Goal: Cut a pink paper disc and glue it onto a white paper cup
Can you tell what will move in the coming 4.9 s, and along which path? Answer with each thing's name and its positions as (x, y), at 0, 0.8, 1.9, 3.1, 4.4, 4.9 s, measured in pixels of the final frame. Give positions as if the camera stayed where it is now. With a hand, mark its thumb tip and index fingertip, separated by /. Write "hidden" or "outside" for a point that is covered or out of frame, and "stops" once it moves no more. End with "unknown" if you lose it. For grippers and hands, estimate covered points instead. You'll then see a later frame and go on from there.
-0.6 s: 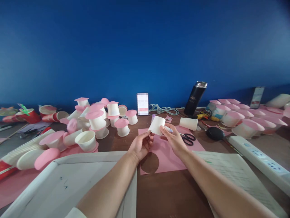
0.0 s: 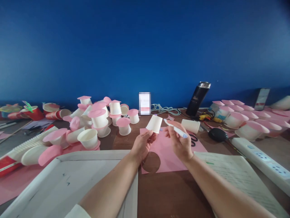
white and lavender glue pen: (177, 130) (170, 137) (170, 138) (169, 139) (172, 134) (169, 132)
right hand: (170, 128)/(168, 122) (161, 134)/(160, 133) (162, 135)/(162, 135) (162, 134)/(161, 135) (164, 130)/(162, 126) (163, 129)/(162, 127)

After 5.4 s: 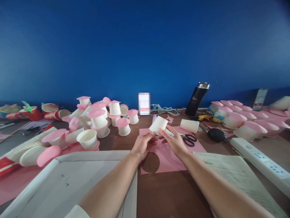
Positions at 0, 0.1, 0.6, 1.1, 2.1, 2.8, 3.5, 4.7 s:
white and lavender glue pen: (169, 133) (168, 133) (167, 132) (173, 136) (169, 137) (168, 138) (168, 139) (165, 143)
right hand: (161, 129)/(160, 127) (161, 129)/(160, 128) (159, 131)/(160, 129) (162, 135)/(159, 131) (160, 136)/(156, 132) (159, 136)/(156, 134) (160, 136)/(157, 134) (158, 139)/(155, 135)

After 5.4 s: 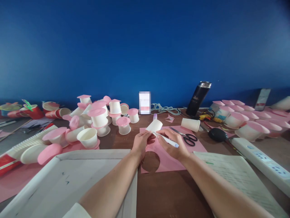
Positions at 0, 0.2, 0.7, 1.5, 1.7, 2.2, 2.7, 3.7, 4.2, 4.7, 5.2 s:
white and lavender glue pen: (168, 140) (168, 142) (169, 138) (168, 139) (169, 137) (170, 136) (169, 139) (168, 140) (173, 137) (172, 130) (177, 131)
right hand: (160, 137)/(156, 135) (159, 138)/(156, 135) (160, 135)/(158, 135) (161, 136)/(157, 135) (160, 135)/(157, 135) (162, 133)/(159, 133) (160, 135)/(157, 134) (159, 136)/(157, 135) (162, 132)/(160, 130) (163, 127)/(164, 124) (172, 125)/(169, 119)

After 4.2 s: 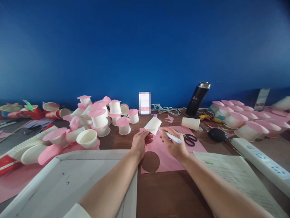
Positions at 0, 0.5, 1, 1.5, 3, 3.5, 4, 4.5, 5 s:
trimmed white paper cup: (153, 125) (160, 128) (154, 125) stops
white and lavender glue pen: (172, 137) (172, 131) (177, 131) (169, 138) stops
left hand: (149, 129)/(149, 131) (153, 131)/(154, 133) (153, 131)/(152, 132) (155, 131)/(154, 134) (153, 130)/(153, 134) (153, 131)/(154, 134) (153, 131)/(154, 133) (153, 131)/(154, 134) (155, 131)/(156, 134)
right hand: (162, 132)/(159, 130) (163, 127)/(163, 125) (171, 125)/(169, 119) (160, 134)/(157, 132) (162, 134)/(159, 131) (160, 136)/(157, 135) (161, 134)/(158, 132) stops

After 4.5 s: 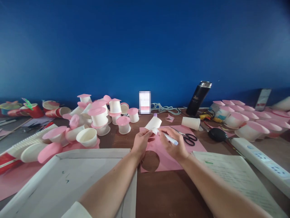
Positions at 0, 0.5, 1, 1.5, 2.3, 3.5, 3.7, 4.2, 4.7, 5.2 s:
left hand: (153, 130)/(154, 133) (155, 131)/(156, 134) (155, 132)/(157, 134) (155, 132)/(156, 135) (154, 132)/(156, 135) (154, 132)/(156, 135) (154, 133)/(157, 136) (153, 133)/(155, 137) (153, 135)/(154, 140) (153, 136)/(155, 141)

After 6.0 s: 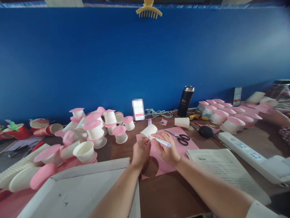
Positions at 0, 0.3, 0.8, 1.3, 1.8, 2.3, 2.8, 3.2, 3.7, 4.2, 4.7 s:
white and lavender glue pen: (161, 141) (160, 141) (162, 138) (161, 138) (161, 138) (162, 138) (166, 137) (160, 139) stops
right hand: (154, 139)/(150, 136) (154, 140)/(150, 137) (156, 138)/(153, 137) (156, 138)/(152, 137) (155, 139)/(152, 137) (155, 139)/(152, 136) (159, 136)/(155, 132) (154, 139)/(151, 136) stops

